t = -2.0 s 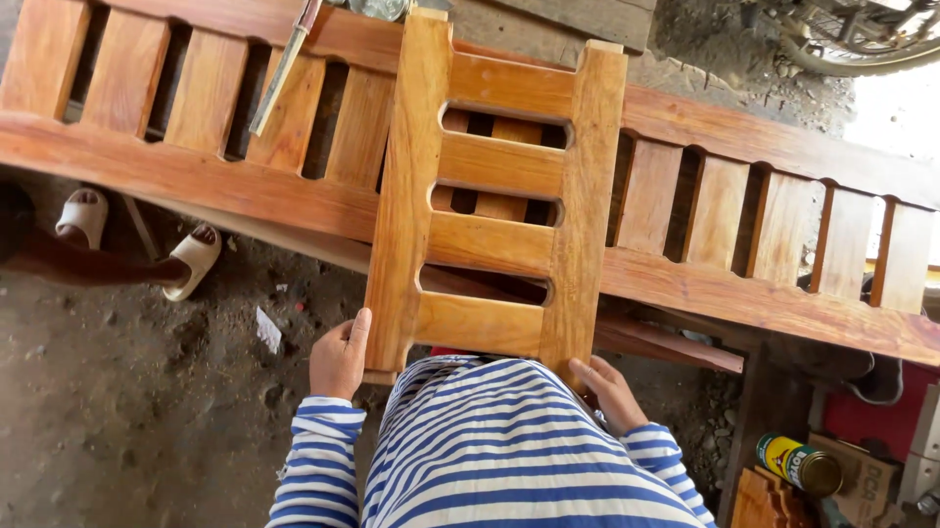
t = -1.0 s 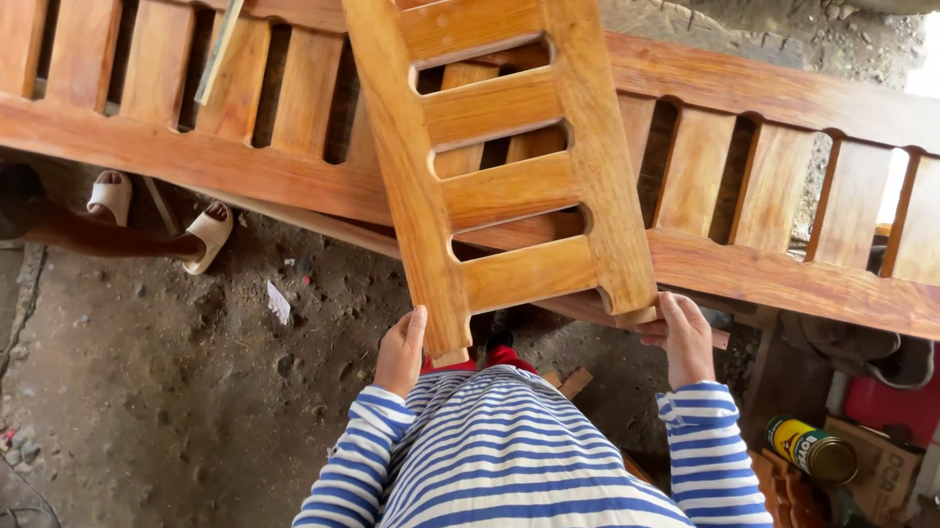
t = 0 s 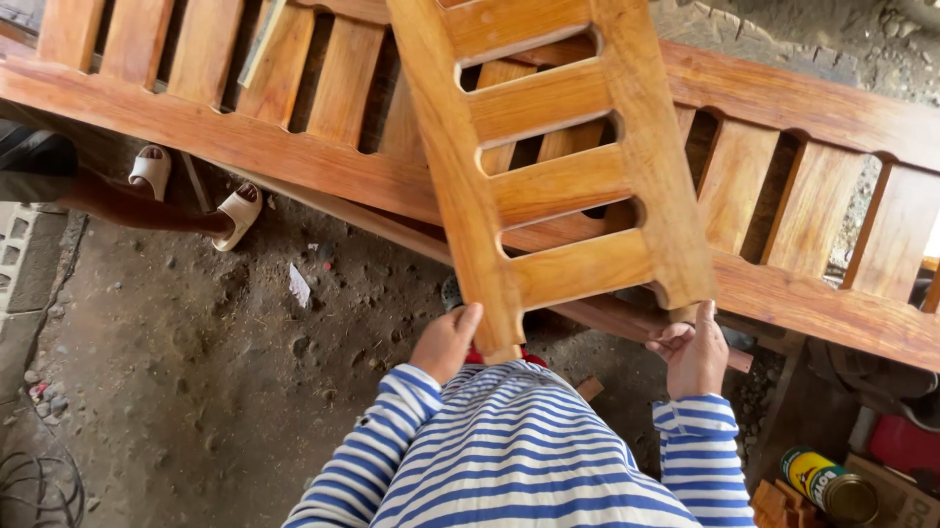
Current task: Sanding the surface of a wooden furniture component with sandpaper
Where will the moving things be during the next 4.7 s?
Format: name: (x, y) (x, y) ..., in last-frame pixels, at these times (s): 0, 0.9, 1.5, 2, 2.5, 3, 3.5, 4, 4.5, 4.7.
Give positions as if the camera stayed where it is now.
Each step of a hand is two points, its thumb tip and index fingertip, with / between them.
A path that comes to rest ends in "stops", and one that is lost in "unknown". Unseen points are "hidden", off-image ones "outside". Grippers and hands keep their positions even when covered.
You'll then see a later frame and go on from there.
short slatted wooden panel: (546, 147) (596, 139) (542, 146) (500, 116) (508, 120) (579, 108) (548, 126) (512, 139) (485, 132) (485, 132)
metal hand tool with wrapped handle: (266, 29) (266, 29) (266, 29) (266, 29) (266, 29) (266, 29) (266, 29) (266, 29) (266, 29) outside
left hand: (481, 303)/(481, 312) (575, 333)/(567, 329) (462, 334)/(457, 334) (319, 231)/(319, 238) (439, 328)/(446, 330) (443, 306)/(454, 313) (374, 233)/(391, 240) (275, 185)/(285, 185) (240, 68)/(218, 49) (269, 65)/(251, 55)
right hand: (711, 303)/(690, 317) (595, 304)/(597, 325) (476, 330)/(494, 331) (574, 88)/(586, 67) (533, 22)/outside (664, 81)/(736, 54) (629, 194)/(696, 162) (582, 215)/(631, 185) (451, 149)/(464, 128) (384, 128)/(382, 108)

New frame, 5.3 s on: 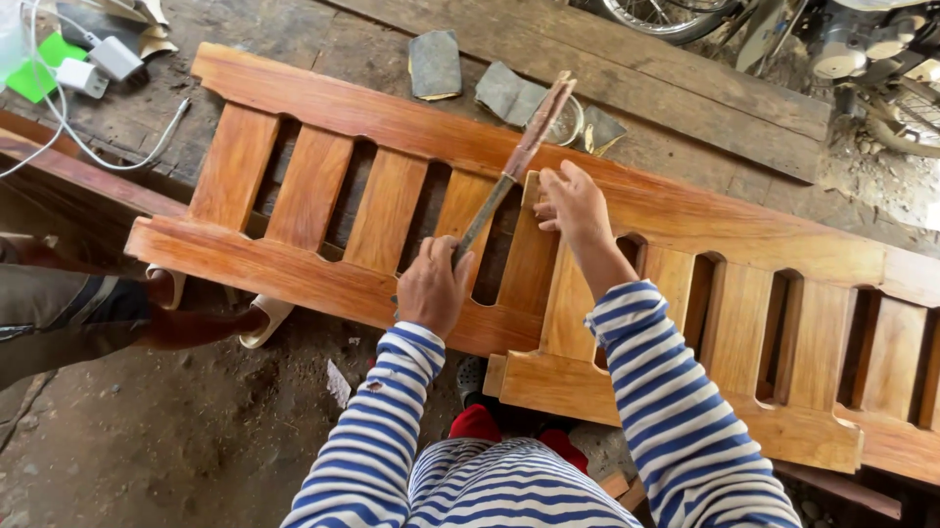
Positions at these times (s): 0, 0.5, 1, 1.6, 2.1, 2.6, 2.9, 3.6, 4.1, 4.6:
metal hand tool with wrapped handle: (513, 173) (536, 205) (580, 99) (631, 136) (639, 133) stops
light gray folded sandpaper: hidden hidden hidden (433, 467) (549, 424) (649, 471) (653, 478) (705, 479) (700, 465) (695, 494)
left hand: (475, 256)/(454, 246) (500, 290)/(481, 278) (468, 315)/(458, 300) (411, 392)/(440, 393) (495, 358)/(541, 352) (612, 410)/(649, 406) (622, 430)/(654, 428) (671, 449)/(668, 426) (684, 456)/(654, 428) (712, 481)/(696, 466)
right hand: (542, 173)/(562, 167) (536, 197)/(524, 204) (591, 132)/(585, 149) (643, 150)/(646, 115) (563, 447)/(563, 418) (658, 511)/(665, 467) (666, 525)/(665, 488) (715, 496)/(737, 497) (718, 477)/(737, 481) (720, 500)/(715, 472)

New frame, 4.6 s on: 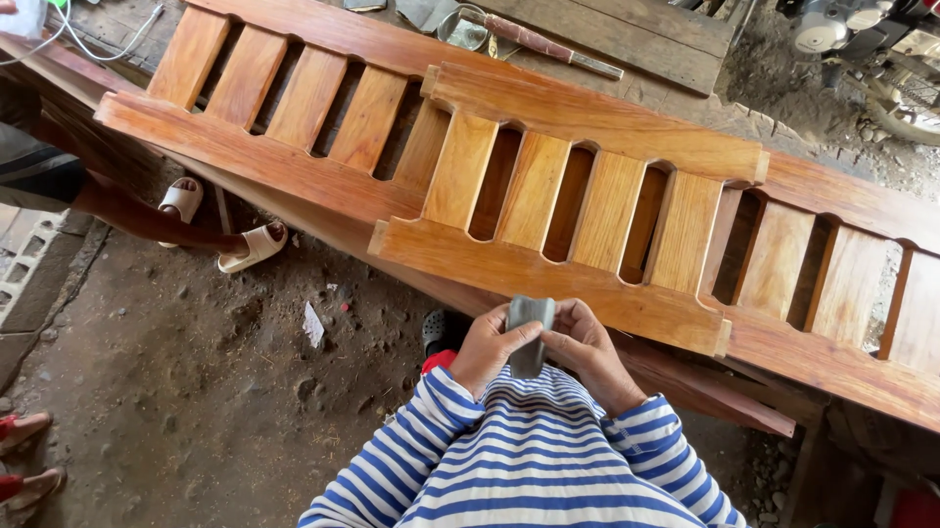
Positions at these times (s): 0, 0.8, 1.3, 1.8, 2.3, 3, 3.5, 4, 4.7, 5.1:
light gray folded sandpaper: (529, 333) (540, 346) (535, 334) (434, 255) (376, 224) (352, 221) (298, 214) (274, 250) (273, 255) (272, 213)
dark gray folded sandpaper: (364, 4) (364, 4) (364, 4) (364, 4) (364, 4) (364, 4) (364, 4) (364, 4) outside outside
left hand: (546, 323)/(539, 315) (532, 315)/(530, 311) (519, 319)/(523, 319) (399, 232)/(408, 233) (334, 197)/(346, 200) (336, 194)/(342, 205) (279, 191)/(285, 204) (250, 240)/(256, 242) (252, 244)/(259, 245) (259, 201)/(262, 203)
right hand: (543, 332)/(548, 314) (554, 325)/(565, 319) (559, 311)/(557, 300) (476, 260)/(482, 239) (411, 237)/(423, 217) (363, 236)/(364, 220) (388, 97)/(388, 85) outside outside (397, 3)/(405, 2)

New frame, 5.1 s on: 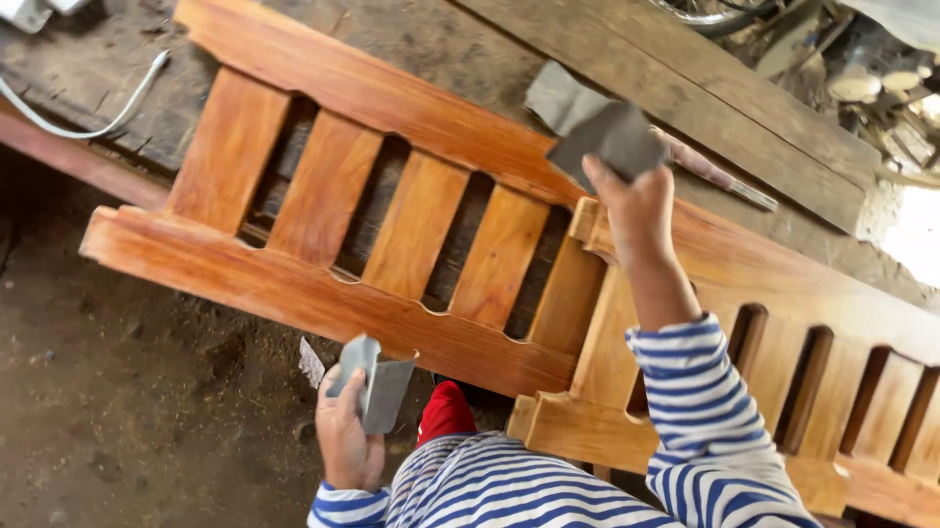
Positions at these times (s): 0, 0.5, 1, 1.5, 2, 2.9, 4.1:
light gray folded sandpaper: (373, 384) (469, 348) (549, 373) (551, 395) (609, 435) (614, 450) (609, 457)
dark gray folded sandpaper: (607, 147) (690, 389) (702, 420) (631, 433) (629, 431) (629, 415) (639, 435)
left hand: (356, 373)/(352, 365) (455, 344)/(449, 331) (531, 368)/(529, 359) (533, 398)/(551, 410) (590, 433)/(590, 433) (606, 447)/(596, 445) (596, 436)/(584, 462)
right hand: (587, 157)/(589, 150) (726, 400)/(700, 395) (703, 416)/(709, 420) (639, 425)/(644, 422) (616, 434)/(630, 424) (626, 435)/(625, 425) (637, 438)/(636, 441)

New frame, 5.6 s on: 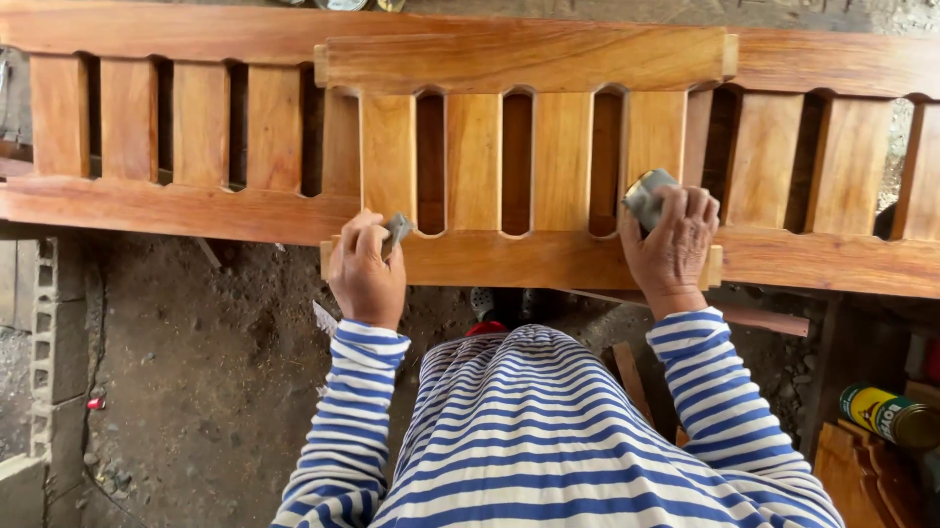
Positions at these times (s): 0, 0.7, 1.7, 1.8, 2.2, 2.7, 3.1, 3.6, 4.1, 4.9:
light gray folded sandpaper: (395, 232) (399, 276) (460, 263) (480, 259) (400, 218) (399, 221) (397, 217) (400, 210) (401, 213) (470, 144)
dark gray folded sandpaper: (649, 198) (646, 189) (654, 187) (607, 211) (674, 259) (653, 253) (514, 270) (496, 261) (670, 249) (549, 255)
left hand: (396, 237)/(388, 244) (425, 300)/(423, 269) (493, 275)/(489, 253) (521, 270)/(516, 249) (439, 220)/(430, 203) (437, 222)/(424, 203) (436, 223)/(424, 202) (438, 219)/(427, 197) (438, 219)/(430, 197) (472, 144)/(485, 114)
right hand: (632, 216)/(657, 199) (633, 195)/(656, 166) (634, 191)/(632, 178) (608, 221)/(601, 212) (662, 270)/(660, 253) (641, 260)/(640, 247) (522, 279)/(512, 262) (505, 271)/(499, 258) (662, 255)/(665, 241) (546, 262)/(549, 253)

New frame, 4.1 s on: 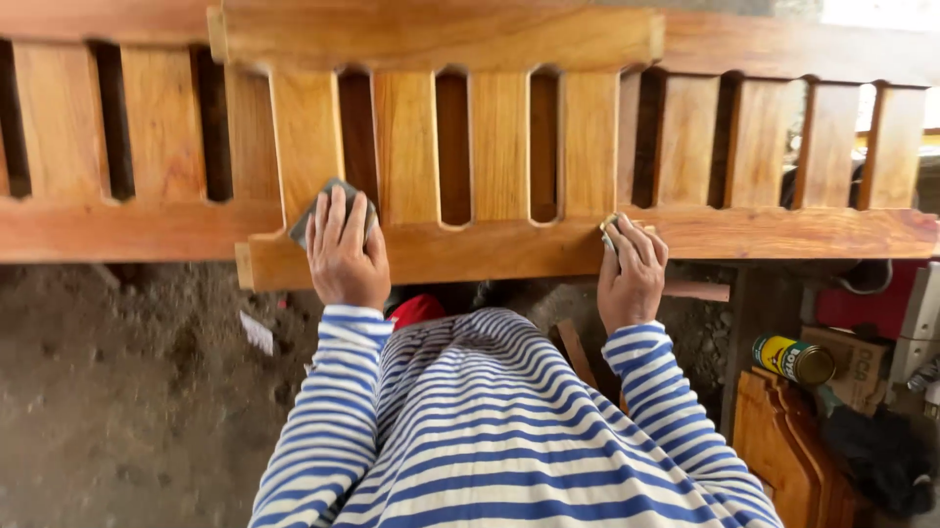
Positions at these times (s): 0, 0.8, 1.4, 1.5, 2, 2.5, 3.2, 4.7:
light gray folded sandpaper: (332, 214) (401, 134) (405, 132) stops
dark gray folded sandpaper: (611, 232) (495, 246) (509, 250) (598, 247) (509, 251) (508, 245) (582, 236) (617, 259)
left hand: (374, 218)/(363, 195) (404, 134)/(415, 100) (404, 138)/(416, 100) (402, 140)/(416, 100) (396, 137)/(417, 102) stops
right hand: (604, 239)/(605, 224) (493, 254)/(495, 245) (508, 257)/(513, 247) (586, 249)/(590, 246) (508, 262)/(516, 247) (505, 251)/(509, 238) (577, 239)/(587, 240) (614, 259)/(612, 258)

